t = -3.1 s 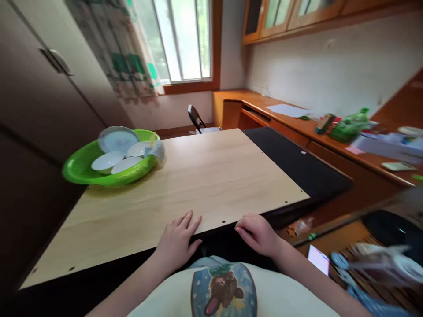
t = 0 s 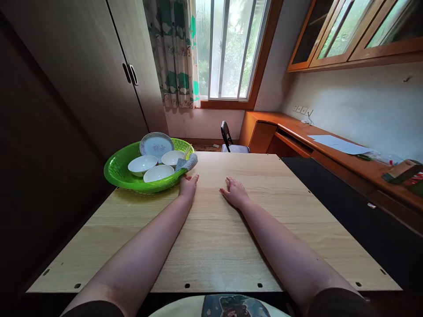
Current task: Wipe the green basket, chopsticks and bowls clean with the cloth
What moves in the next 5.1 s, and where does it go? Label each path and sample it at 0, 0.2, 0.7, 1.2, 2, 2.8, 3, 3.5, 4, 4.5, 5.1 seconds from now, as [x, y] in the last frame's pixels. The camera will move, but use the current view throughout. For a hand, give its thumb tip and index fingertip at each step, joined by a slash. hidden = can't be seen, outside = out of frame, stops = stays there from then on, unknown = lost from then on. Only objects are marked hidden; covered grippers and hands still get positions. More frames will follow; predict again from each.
blue patterned cloth: [188, 163] [188, 164] [198, 168] [227, 196] [222, 202] [224, 217] [224, 218] [217, 226] [217, 224] [220, 220] [221, 219]
left hand: [199, 174]/[193, 174] [196, 171]/[193, 172] [212, 177]/[212, 177] [223, 208]/[223, 207] [212, 212]/[210, 209] [223, 236]/[231, 222] [221, 231]/[229, 218] [212, 211]/[217, 211] [212, 210]/[216, 212] [213, 212]/[215, 214] [214, 218]/[220, 203]
right hand: [221, 188]/[226, 178] [222, 188]/[226, 178] [228, 179]/[223, 177] [229, 188]/[228, 187] [239, 199]/[239, 189] [238, 196]/[232, 196] [234, 196]/[229, 195] [226, 213]/[221, 212] [227, 209]/[226, 208] [228, 199]/[228, 200] [230, 215]/[227, 211]

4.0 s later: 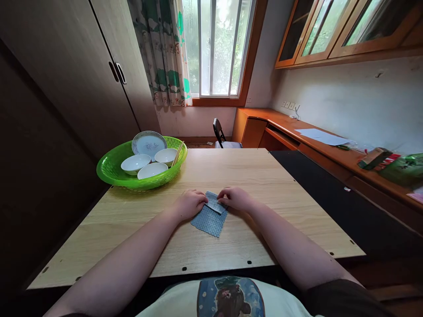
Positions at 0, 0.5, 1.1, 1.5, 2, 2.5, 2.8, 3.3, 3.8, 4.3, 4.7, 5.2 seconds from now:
blue patterned cloth: [211, 215] [214, 211] [215, 210] [215, 210] [214, 209] [215, 210] [214, 203] [216, 198] stops
left hand: [205, 202]/[209, 203] [206, 204]/[208, 205] [208, 209]/[213, 196] [208, 208]/[210, 194] [213, 213]/[212, 194] [205, 229]/[209, 211] [208, 210]/[210, 209] [207, 196]/[209, 186] [216, 223]/[220, 200] [215, 209]/[213, 188] [214, 210]/[213, 190] [208, 196]/[204, 184]
right hand: [219, 200]/[219, 199] [220, 191]/[221, 192] [223, 205]/[220, 202] [224, 202]/[224, 204] [211, 213]/[209, 193] [221, 204]/[227, 203] [219, 221]/[222, 212] [221, 193]/[224, 197] [221, 191]/[223, 193] [216, 191]/[216, 180] [207, 203]/[215, 188] [220, 193]/[220, 186]

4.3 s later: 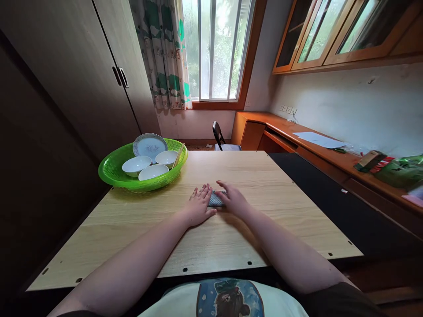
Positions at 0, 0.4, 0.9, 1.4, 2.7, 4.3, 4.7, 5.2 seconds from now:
green plastic basket: [143, 166] [143, 166] [143, 166] [143, 166] [155, 167] [187, 176] stops
blue patterned cloth: [215, 200] [214, 199] [214, 198] [218, 197] [236, 182] hidden [243, 185] [243, 185]
bunch of wooden chopsticks: [177, 158] [177, 158] [177, 158] [177, 158] [177, 158] [215, 180] [233, 149] [251, 168]
left hand: [216, 210]/[213, 190] [215, 211]/[213, 192] [208, 197]/[204, 185] [209, 197]/[206, 187] [178, 180]/[177, 177] [213, 204]/[213, 190] stops
right hand: [216, 192]/[216, 182] [207, 204]/[215, 190] [220, 194]/[220, 187] [223, 189]/[225, 190] [238, 179]/[235, 175] [217, 167]/[217, 161] [236, 137]/[245, 131] [247, 168]/[247, 171]

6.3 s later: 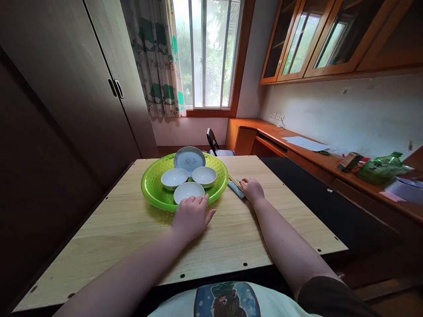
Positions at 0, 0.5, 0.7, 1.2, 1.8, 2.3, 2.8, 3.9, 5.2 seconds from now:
small white bowl: [189, 192] [189, 192] [191, 194] [191, 193] [196, 167] [203, 170] [205, 174] [176, 168] [175, 173]
small white bowl: [204, 177] [204, 177] [204, 177] [204, 177] [204, 177] [204, 177] [208, 183] [179, 179] [176, 183]
left hand: [211, 207]/[208, 196] [172, 196]/[182, 198] [174, 200]/[182, 202] [174, 205]/[178, 208] [188, 176]/[188, 175] [197, 182]/[198, 182] [200, 186]/[199, 185] [174, 181]/[173, 179] [186, 156]/[184, 144]

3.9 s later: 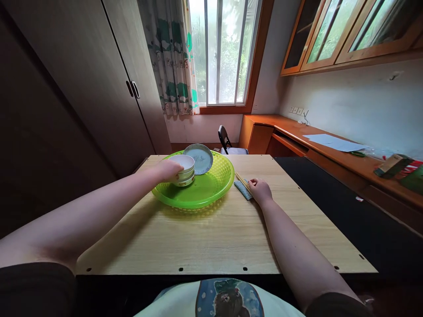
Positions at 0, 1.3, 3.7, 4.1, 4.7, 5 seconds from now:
blue-rimmed plate: [199, 159] [199, 159] [135, 183] [133, 184] [130, 187] [130, 187]
left hand: [178, 177]/[178, 175] [193, 153]/[191, 141] [125, 179]/[117, 183] unknown

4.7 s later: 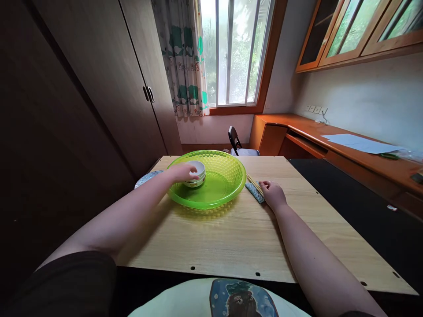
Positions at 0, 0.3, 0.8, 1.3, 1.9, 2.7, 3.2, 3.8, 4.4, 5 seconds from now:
bunch of wooden chopsticks: [256, 186] [255, 185] [256, 186] [255, 185] [256, 185] [263, 172] [202, 187] [154, 181] [156, 187] [156, 182]
small white bowl: [194, 170] [192, 170] [189, 156] [145, 151] [145, 171] [145, 170] [142, 172] stops
small white bowl: [195, 180] [198, 180] [194, 166] [152, 162] [152, 179] [151, 177] [144, 182] stops
small white bowl: [195, 184] [198, 185] [195, 170] [155, 167] [153, 183] [152, 183] [145, 187] stops
left hand: [195, 176]/[194, 172] [195, 187]/[195, 182] [191, 172]/[190, 168] [150, 170]/[147, 165] [149, 185]/[149, 181] [152, 181]/[152, 167] [205, 228]/[212, 228] [160, 190]/[161, 196] [159, 190]/[156, 191] [166, 197]/[169, 192]
right hand: [259, 182]/[258, 185] [258, 182]/[257, 186] [257, 190]/[259, 191] [257, 190]/[259, 191] [257, 190]/[260, 191] [265, 179]/[265, 180] [201, 200]/[206, 198] [235, 201]/[234, 199] [239, 208]/[237, 209] [239, 210]/[237, 209]

